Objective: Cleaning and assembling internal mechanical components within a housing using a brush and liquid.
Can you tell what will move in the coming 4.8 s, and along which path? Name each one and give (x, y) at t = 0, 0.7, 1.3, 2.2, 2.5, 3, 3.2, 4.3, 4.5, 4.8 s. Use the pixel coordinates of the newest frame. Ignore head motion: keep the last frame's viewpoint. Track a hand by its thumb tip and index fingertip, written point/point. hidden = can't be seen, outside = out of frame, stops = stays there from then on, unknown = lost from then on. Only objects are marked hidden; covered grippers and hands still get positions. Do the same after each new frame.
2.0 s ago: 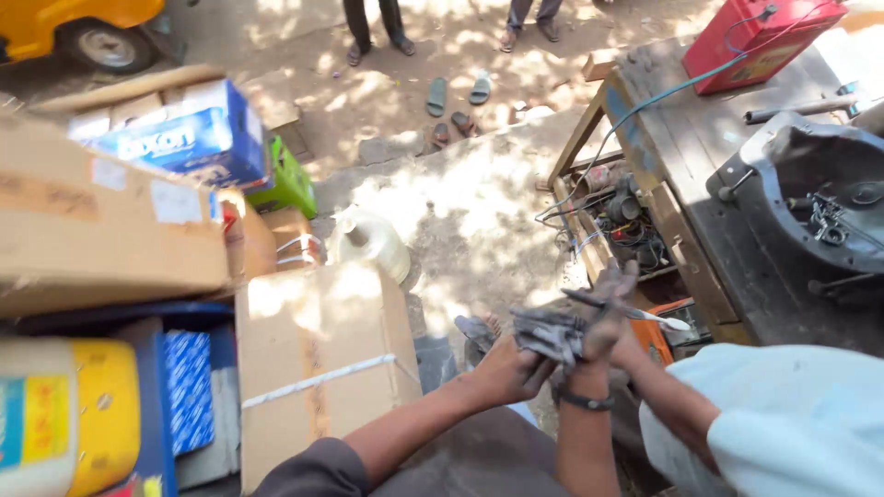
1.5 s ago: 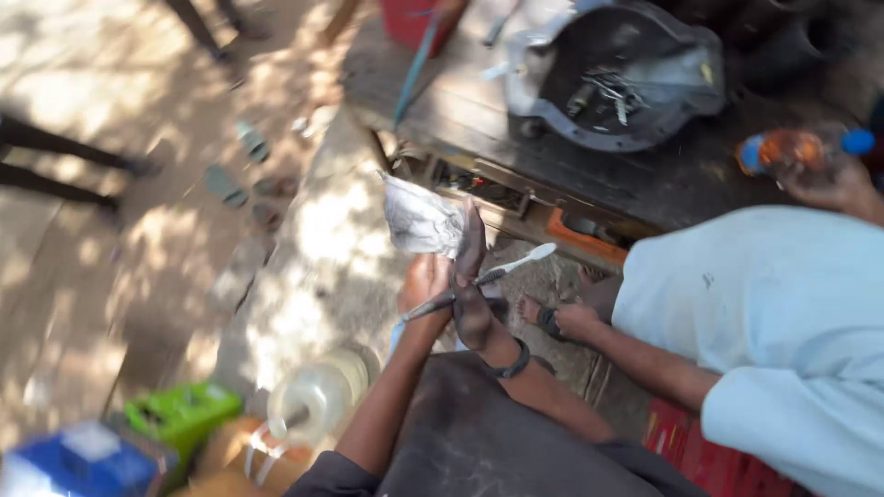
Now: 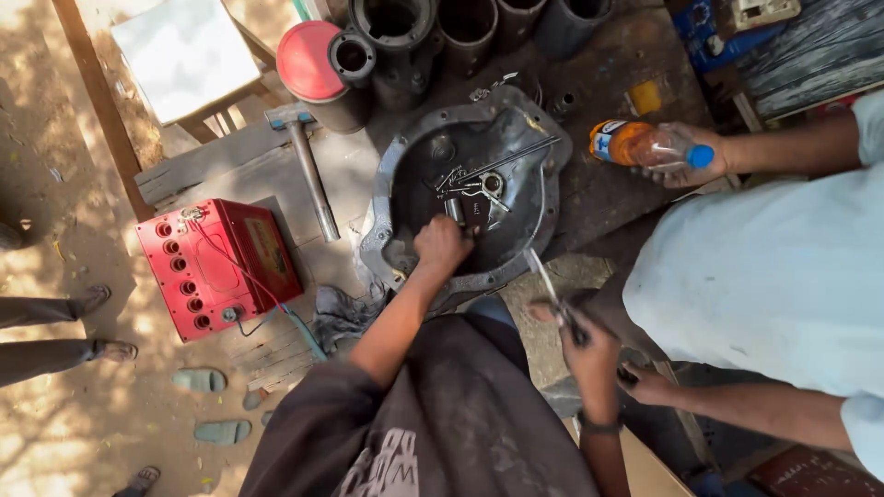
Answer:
white and grey toothbrush: (555, 297) (506, 220) (510, 217) (506, 218) (534, 196) (506, 212) (511, 213) (508, 227) (528, 217) (535, 224)
small metal cylindrical pin: (454, 211) (459, 209) (460, 226) (471, 191) (468, 191) (474, 216) (480, 215) (446, 224) (456, 227) (469, 238)
left hand: (475, 233)/(449, 234) (458, 224)/(461, 221) (460, 221)/(469, 215) (464, 221)/(459, 193) (461, 210)/(452, 190) (455, 214)/(478, 237) (457, 215)/(482, 238) (431, 234)/(444, 259) (430, 231)/(446, 257) (458, 237)/(471, 241)
right hand: (560, 323)/(570, 307) (522, 232)/(515, 227) (539, 243)/(526, 228) (528, 243)/(516, 223) (550, 221)/(540, 194) (533, 236)/(516, 212) (542, 236)/(525, 216) (524, 239)/(519, 235) (547, 230)/(535, 214) (566, 239)/(547, 215)

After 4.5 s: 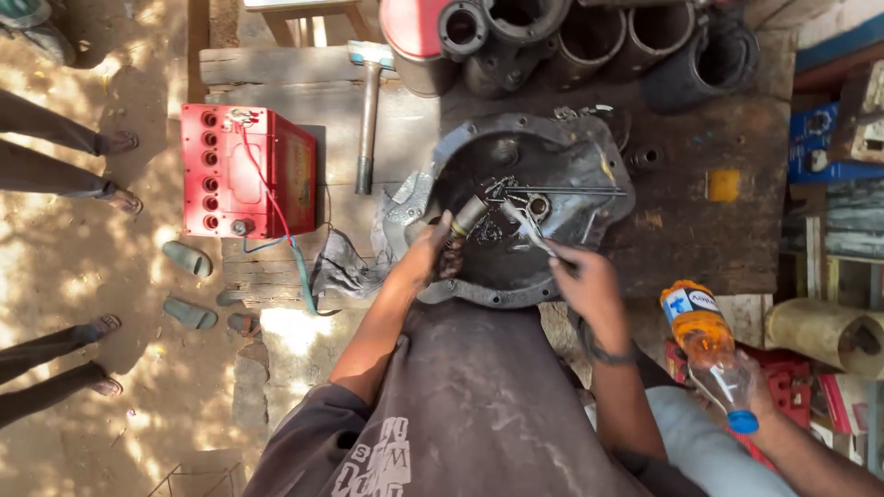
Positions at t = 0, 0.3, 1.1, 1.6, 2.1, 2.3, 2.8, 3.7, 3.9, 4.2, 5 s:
white and grey toothbrush: (539, 239) (534, 256) (513, 260) (522, 247) (522, 252) (526, 250) (535, 233) (533, 252) (511, 246) (521, 248) (494, 251)
small metal cylindrical pin: (468, 217) (474, 233) (479, 227) (473, 222) (477, 224) (473, 222) (473, 221) (456, 198) (460, 196) (460, 194) (469, 193)
left hand: (442, 209)/(446, 240) (463, 229)/(476, 236) (463, 223)/(477, 238) (457, 219)/(472, 230) (460, 222)/(470, 240) (455, 219)/(466, 239) (451, 222)/(461, 241) (469, 210)/(471, 196) (480, 220)/(481, 193) (475, 210)/(470, 181) (462, 175)/(494, 175)
right hand: (550, 259)/(547, 238) (556, 284)/(549, 254) (537, 288)/(530, 262) (538, 273)/(533, 244) (541, 288)/(534, 260) (545, 282)/(540, 255) (549, 263)/(545, 243) (540, 273)/(537, 259) (524, 279)/(522, 260) (521, 276)/(517, 246) (496, 272)/(496, 238)

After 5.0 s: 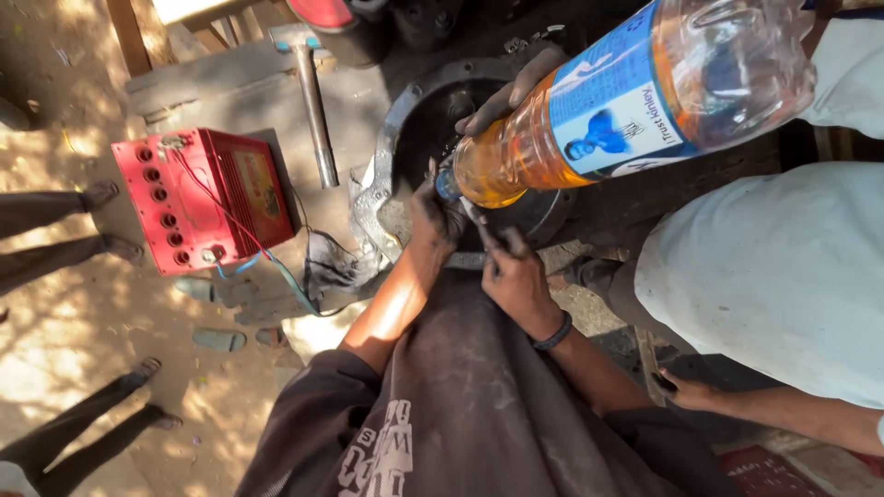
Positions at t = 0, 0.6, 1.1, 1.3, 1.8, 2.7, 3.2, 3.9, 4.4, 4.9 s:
white and grey toothbrush: (485, 232) (505, 223) (499, 217) (489, 221) (579, 226) (578, 231) (576, 227) (557, 216) (546, 202) (536, 205)
small metal cylindrical pin: (441, 185) (449, 180) (441, 180) (437, 180) (429, 180) (443, 173) (462, 203) (320, 172) (346, 184) (334, 146)
left hand: (432, 167)/(463, 158) (476, 190)/(472, 168) (477, 202)/(464, 188) (464, 200)/(456, 179) (445, 183)/(441, 187) (439, 199)/(446, 181) (452, 217)/(456, 193) (341, 160)/(323, 148) (369, 191)/(359, 168) (362, 80)/(335, 60)
right hand: (492, 252)/(483, 218) (516, 240)/(513, 218) (514, 244)/(507, 221) (513, 254)/(498, 224) (579, 244)/(582, 224) (585, 261)/(592, 244) (581, 249)/(586, 226) (564, 237)/(566, 216) (558, 227)/(561, 204) (549, 228)/(551, 209)

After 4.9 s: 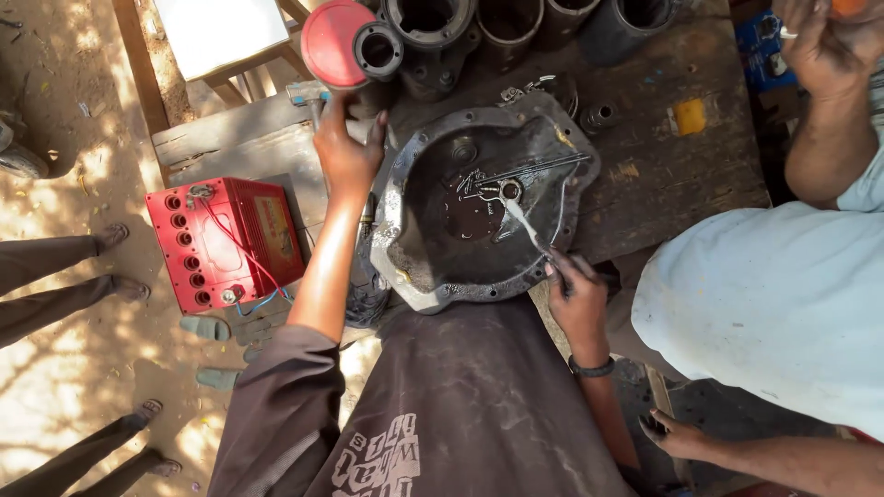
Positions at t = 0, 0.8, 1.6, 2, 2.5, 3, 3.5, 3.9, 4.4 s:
white and grey toothbrush: (537, 242) (535, 237) (538, 236) (546, 235) (537, 232) (550, 228) (554, 232) (539, 221) (554, 185)
dirty grey-white rag: (363, 283) (363, 282) (333, 282) stops
dark cast metal housing with two round bores: (418, 34) (418, 34) (418, 34) (418, 34) (418, 34) (418, 34) (417, 7) (415, 6) outside
left hand: (382, 113)/(359, 94) (369, 206)/(361, 194) (364, 182)/(363, 176) (358, 186)/(355, 172) (368, 253)/(346, 209) (415, 116)/(365, 82) (428, 74)/(390, 35) (431, 63)/(379, 40) (419, 65)/(379, 38)
right hand: (548, 265)/(551, 247) (545, 261)/(549, 242) (548, 258)/(551, 241) (555, 256)/(559, 240) (546, 250)/(550, 234) (560, 251)/(562, 234) (559, 254)/(566, 238) (542, 245)/(550, 233) (557, 211)/(561, 200)

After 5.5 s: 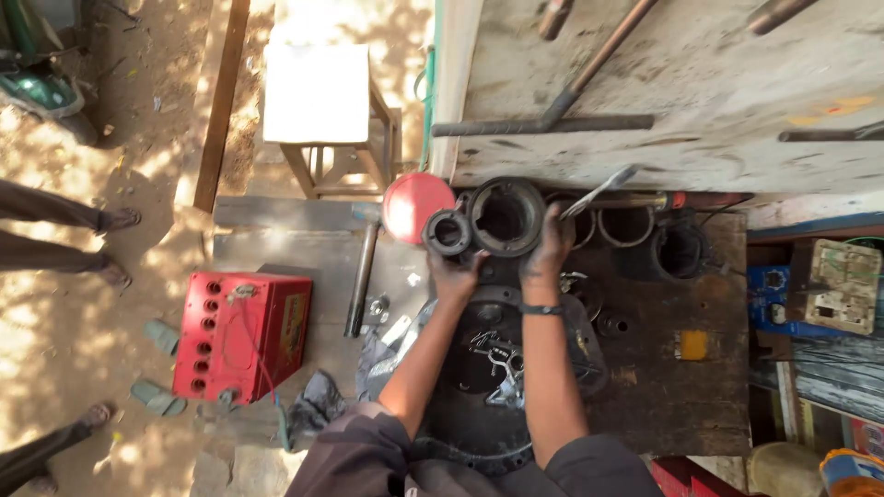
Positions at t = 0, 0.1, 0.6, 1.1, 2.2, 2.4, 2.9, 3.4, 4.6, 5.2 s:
white and grey toothbrush: (583, 202) (585, 215) (707, 353) (694, 446) (589, 399) (566, 377) (505, 382) (528, 432) (498, 427) (487, 403)
dark cast metal housing with two round bores: (493, 222) (492, 230) (544, 380) (517, 479) (478, 464) (475, 445) (428, 391) (462, 394) (453, 408) (450, 408)
left hand: (492, 250)/(444, 219) (479, 253)/(443, 228) (507, 320)/(458, 247) (477, 379)/(461, 320) (446, 374)/(468, 372) (453, 378)/(471, 375) (448, 362)/(465, 368) (442, 348)/(458, 359) (445, 365)/(461, 355) (449, 361)/(461, 356)
right hand: (553, 212)/(547, 206) (551, 214)/(544, 213) (637, 323)/(631, 326) (616, 398)/(629, 425) (525, 395)/(553, 404) (521, 387)/(542, 406) (514, 411)/(514, 398) (526, 456)/(537, 443) (496, 472)/(500, 449) (486, 442)/(495, 403)

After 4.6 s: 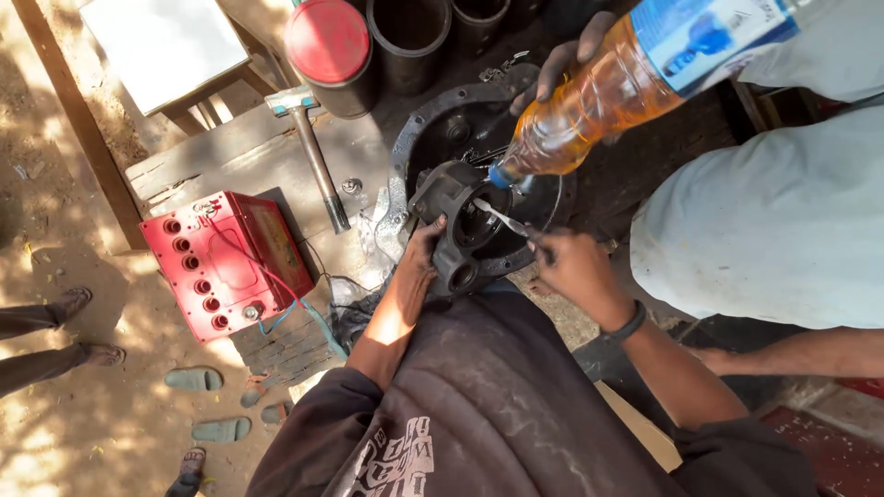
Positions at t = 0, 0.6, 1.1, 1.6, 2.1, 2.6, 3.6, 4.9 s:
white and grey toothbrush: (514, 225) (495, 218) (510, 225) (524, 231) hidden hidden (517, 193) (531, 179)
dark cast metal housing with two round bores: (460, 221) (457, 224) (461, 235) (460, 218) (465, 206) (461, 196) (476, 191) (474, 193)
left hand: (445, 219)/(456, 207) (446, 214)/(457, 210) (449, 207)/(467, 217) (441, 209)/(457, 220) (460, 190)/(461, 206) (472, 228)/(456, 188) (487, 216)/(469, 181) (482, 213)/(465, 183)
right hand: (533, 258)/(527, 243) (514, 250)/(502, 213) (516, 246)/(516, 237) (539, 244)/(535, 232) (528, 227)/(527, 201) (503, 224)/(505, 227) (528, 217)/(526, 203) (553, 194)/(558, 191)

